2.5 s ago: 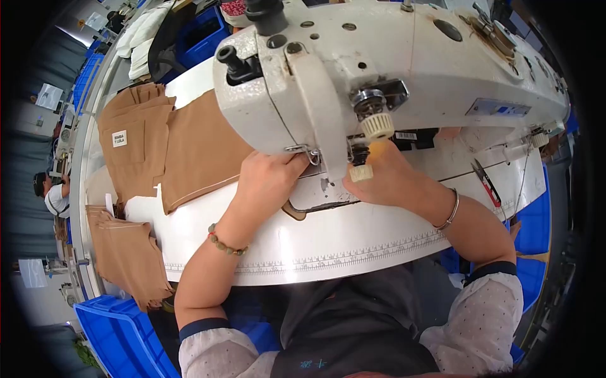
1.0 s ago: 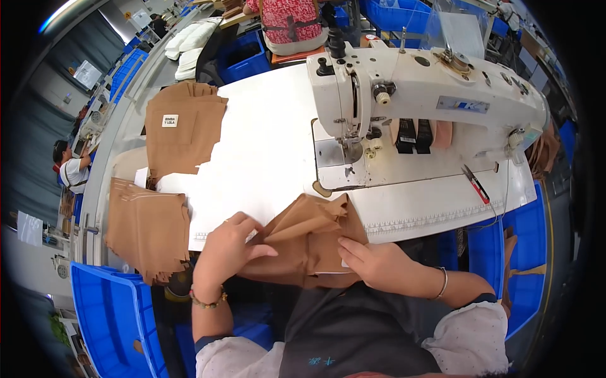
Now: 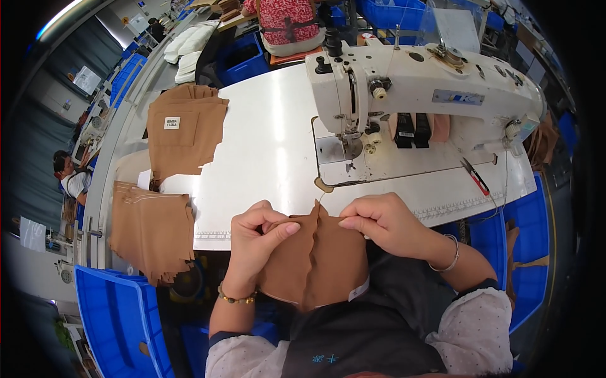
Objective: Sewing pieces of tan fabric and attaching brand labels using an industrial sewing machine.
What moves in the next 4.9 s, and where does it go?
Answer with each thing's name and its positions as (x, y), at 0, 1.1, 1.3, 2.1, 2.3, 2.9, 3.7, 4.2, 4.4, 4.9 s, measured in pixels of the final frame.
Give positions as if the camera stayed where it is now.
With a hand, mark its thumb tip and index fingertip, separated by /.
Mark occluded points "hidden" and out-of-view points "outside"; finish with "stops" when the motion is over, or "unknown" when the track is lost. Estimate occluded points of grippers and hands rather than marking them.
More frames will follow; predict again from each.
sewn tan fabric bag lining: (312, 260) (232, 241) (278, 188) (293, 180) (294, 178) (277, 165) (278, 173) (275, 169) (267, 164) (262, 153)
left hand: (296, 225)/(293, 224) (253, 196)/(252, 195) (326, 174)/(326, 168) (330, 149)/(326, 142) (329, 149)/(326, 143) (341, 188)/(338, 167) (334, 186)/(342, 164) (333, 179)/(341, 162) (327, 167)/(334, 156) (323, 156)/(331, 148)
right hand: (344, 223)/(344, 222) (290, 262)/(289, 247) (337, 222)/(341, 216) (356, 200)/(356, 189) (355, 197)/(357, 187) (352, 191)/(351, 183) (356, 207)/(351, 192) (355, 196)/(353, 182) (352, 187)/(355, 180) (355, 185)/(347, 170)

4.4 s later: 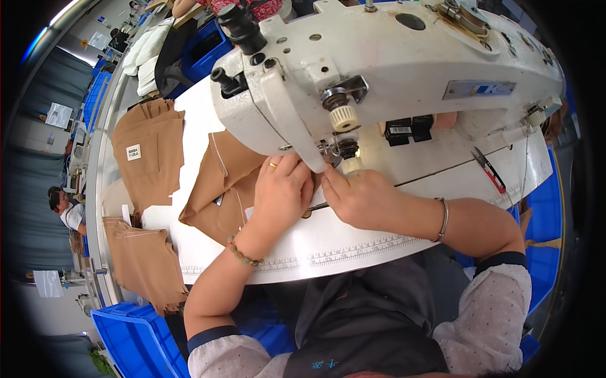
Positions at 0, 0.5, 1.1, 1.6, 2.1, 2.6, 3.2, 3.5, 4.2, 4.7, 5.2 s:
sewn tan fabric bag lining: (232, 187) (225, 174) (223, 180) (249, 209) (218, 196) (234, 191) (265, 247) (278, 273) (278, 279) (272, 276) (214, 278)
left hand: (304, 175)/(311, 161) (298, 162)/(306, 150) (294, 161)/(296, 159) (183, 201)/(179, 201) (252, 242)/(238, 233) (265, 204)/(251, 199) (273, 252)/(263, 240) (252, 261)/(239, 255) (243, 255)/(238, 249) (223, 243)/(238, 247) (223, 208)/(219, 202)
right hand: (337, 196)/(340, 188) (341, 192)/(329, 175) (340, 190)/(328, 173) (341, 185)/(328, 168) (344, 180)/(332, 164) (338, 190)/(335, 183) (284, 237)/(280, 226) (283, 258)/(282, 249) (297, 257)/(301, 249) (312, 287)/(291, 283) (293, 281)/(292, 273)

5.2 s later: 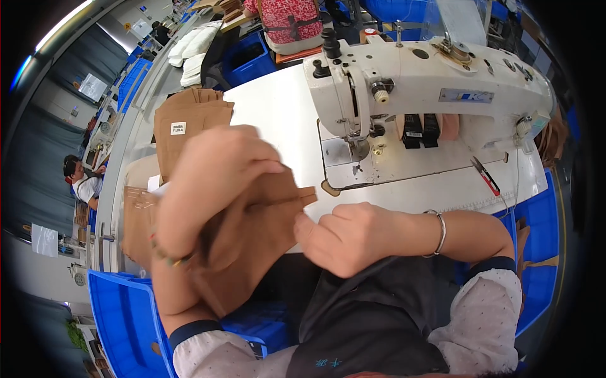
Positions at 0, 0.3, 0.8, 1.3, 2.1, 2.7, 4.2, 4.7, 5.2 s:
sewn tan fabric bag lining: (256, 227) (299, 208) (301, 201) (300, 197) (281, 189) (275, 184) (270, 184) (277, 217) (290, 228)
left hand: (278, 167)/(274, 164) (339, 163)/(337, 160) (344, 152)/(339, 143) (336, 151)/(335, 140) (336, 179)/(344, 167) (343, 175)/(343, 159) (323, 158)/(323, 147) (216, 253)/(210, 242) (184, 236)/(191, 225)
right hand: (324, 238)/(326, 229) (361, 211)/(363, 207) (364, 206)/(368, 200) (363, 200)/(370, 197) (363, 198)/(361, 189) (361, 194)/(361, 184) (361, 189)/(361, 182) (337, 224)/(331, 212) (380, 173)/(377, 168)

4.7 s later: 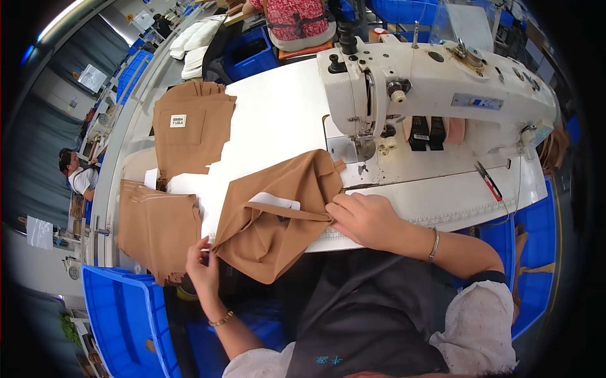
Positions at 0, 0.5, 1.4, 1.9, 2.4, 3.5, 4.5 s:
sewn tan fabric bag lining: (276, 215) (294, 228) (342, 210) (543, 248) (512, 248) hidden hidden
tan fabric panel with pocket and brand label: (191, 133) (191, 133) (191, 133) (191, 133) (191, 133) (189, 131) (283, 200)
left hand: (212, 251)/(206, 239) (179, 233)/(187, 222) (250, 191)/(234, 181) (238, 190)/(232, 188) (237, 198)/(233, 194) (204, 161)/(200, 166) (250, 228)/(242, 209)
right hand: (339, 225)/(334, 212) (391, 175)/(388, 169) (335, 252)/(328, 223) (537, 287)/(546, 266) (497, 269)/(492, 265) (411, 226)/(410, 221) (346, 242)/(337, 214)

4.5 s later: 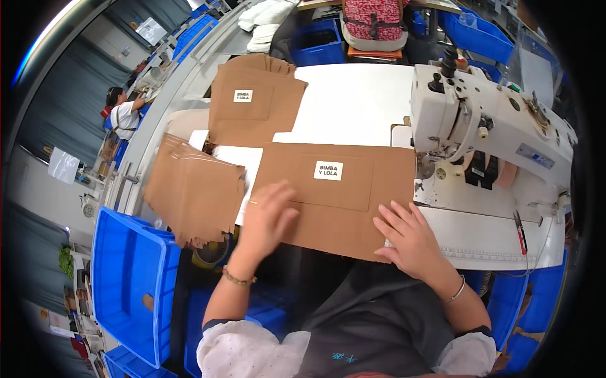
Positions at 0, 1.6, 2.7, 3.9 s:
tan fabric panel with pocket and brand label: (333, 197) (305, 157) (313, 157) (311, 159)
plain tan fabric panel with white line: (194, 194) (378, 215) (398, 192) (392, 194)
left hand: (290, 215)/(286, 194) (387, 184)/(381, 172) (400, 184)/(398, 180) (397, 189)/(397, 190)
right hand: (379, 252)/(379, 223) (401, 235)/(403, 232) (408, 193)/(399, 193) (406, 204)/(405, 202)

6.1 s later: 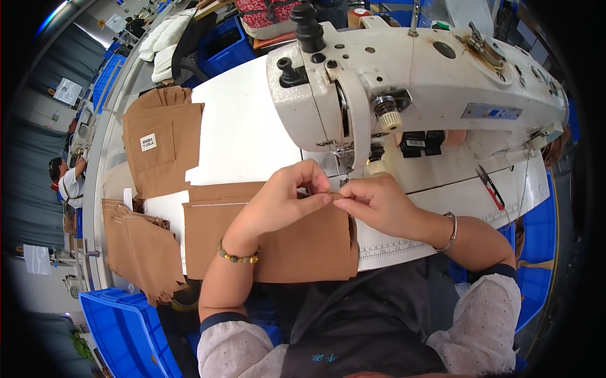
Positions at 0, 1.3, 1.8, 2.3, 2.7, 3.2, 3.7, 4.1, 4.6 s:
plain tan fabric panel with white line: (279, 240) (275, 239) (201, 294) (270, 230) (273, 228) (271, 226) (274, 225) (277, 228) (284, 228)
left hand: (329, 197)/(324, 193) (268, 178)/(264, 175) (124, 226)/(122, 225) (323, 172)/(322, 173) (332, 169)/(331, 169) (328, 174)/(319, 171) (329, 159)/(326, 153) (330, 155)/(328, 147) (325, 159)/(323, 149)
right hand: (339, 205)/(347, 204) (337, 241)/(343, 229) (237, 291)/(254, 284) (337, 251)/(349, 248) (351, 197)/(348, 191) (356, 198)/(344, 183) (357, 186)/(342, 175) (357, 182)/(346, 176) (359, 187)/(355, 180)

